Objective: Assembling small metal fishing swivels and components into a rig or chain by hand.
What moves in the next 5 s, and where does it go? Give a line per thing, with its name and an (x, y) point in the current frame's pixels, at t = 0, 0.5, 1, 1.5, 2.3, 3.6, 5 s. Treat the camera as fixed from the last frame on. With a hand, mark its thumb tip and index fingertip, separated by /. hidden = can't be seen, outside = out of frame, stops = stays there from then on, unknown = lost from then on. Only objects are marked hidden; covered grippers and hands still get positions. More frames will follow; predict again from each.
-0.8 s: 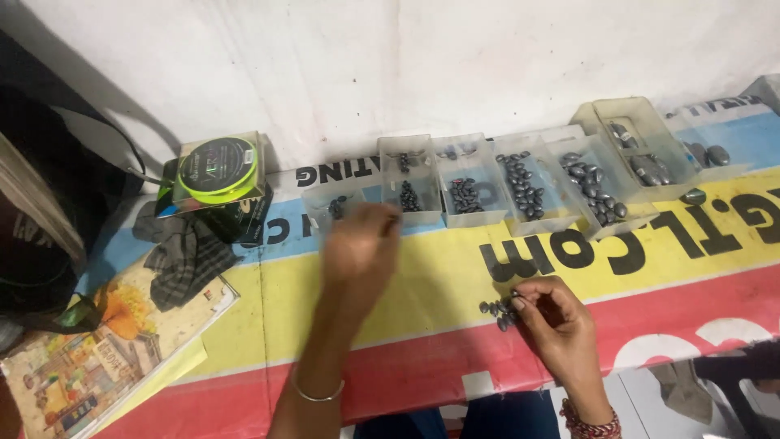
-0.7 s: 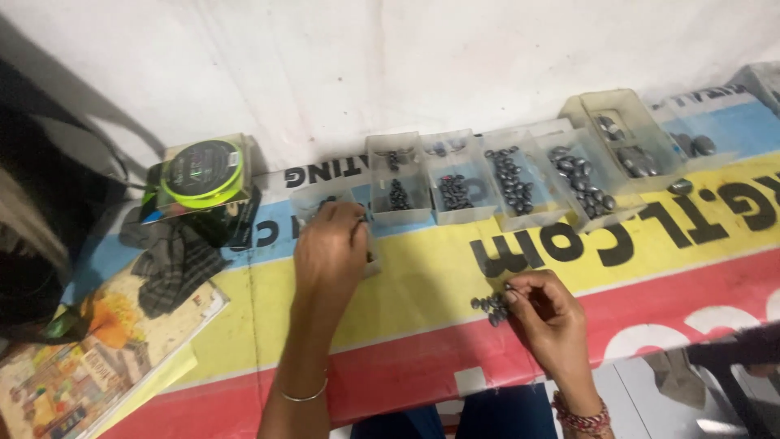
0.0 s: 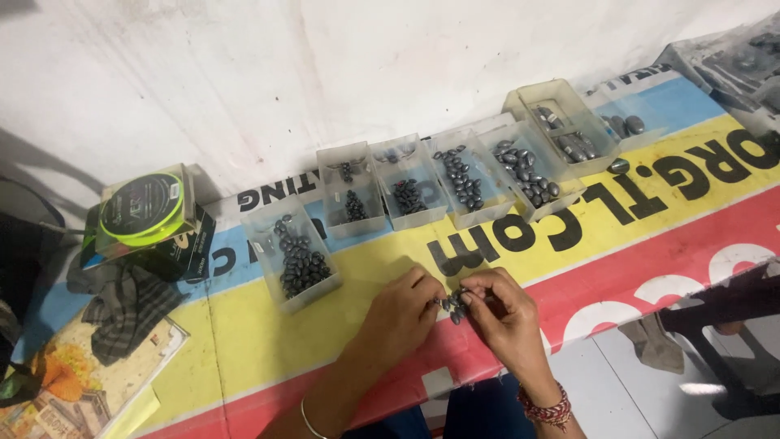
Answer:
small oval lead sinker: (462, 291) (454, 298) (459, 298) (480, 284) (474, 287) (476, 286) (447, 324)
small oval lead sinker: (444, 301) (445, 299) (420, 275) (387, 272) hidden hidden hidden
left hand: (434, 303)/(440, 301) (442, 303)/(447, 294) (412, 278)/(416, 275) (395, 268)/(397, 265) (402, 265)/(411, 254) (417, 233)/(426, 228) (434, 331)/(433, 323)
right hand: (463, 297)/(460, 285) (459, 304)/(454, 293) (464, 305)/(460, 294) (481, 294)/(482, 279) (476, 296)/(474, 282) (478, 291)/(475, 280) (446, 332)/(444, 314)

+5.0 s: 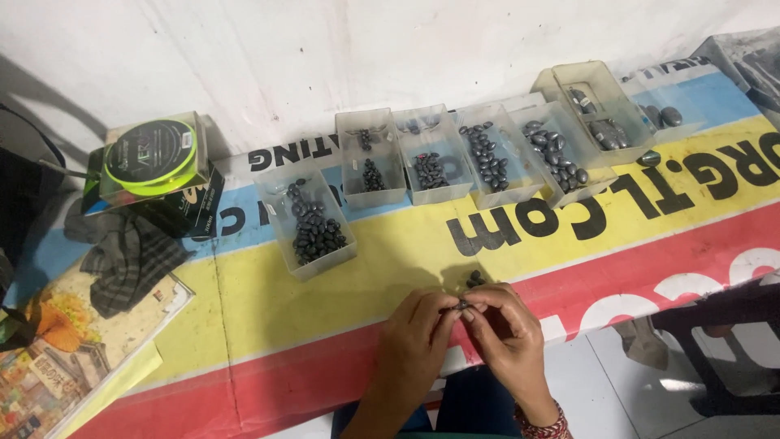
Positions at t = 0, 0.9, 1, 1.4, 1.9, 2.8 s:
small oval lead sinker: (467, 305) (467, 307) (468, 309) (490, 299) (517, 299) (486, 303)
small oval lead sinker: (461, 306) (460, 309) (462, 311) (362, 246) hidden hidden
left hand: (455, 311)/(454, 303) (455, 316)/(459, 304) (457, 316)/(461, 307) (361, 260)/(369, 258) (455, 282)/(467, 269) (471, 308)/(475, 298)
right hand: (464, 313)/(465, 295) (466, 318)/(468, 302) (468, 317)/(468, 304) (493, 309)/(497, 293) (518, 306)/(523, 296) (488, 311)/(498, 290)

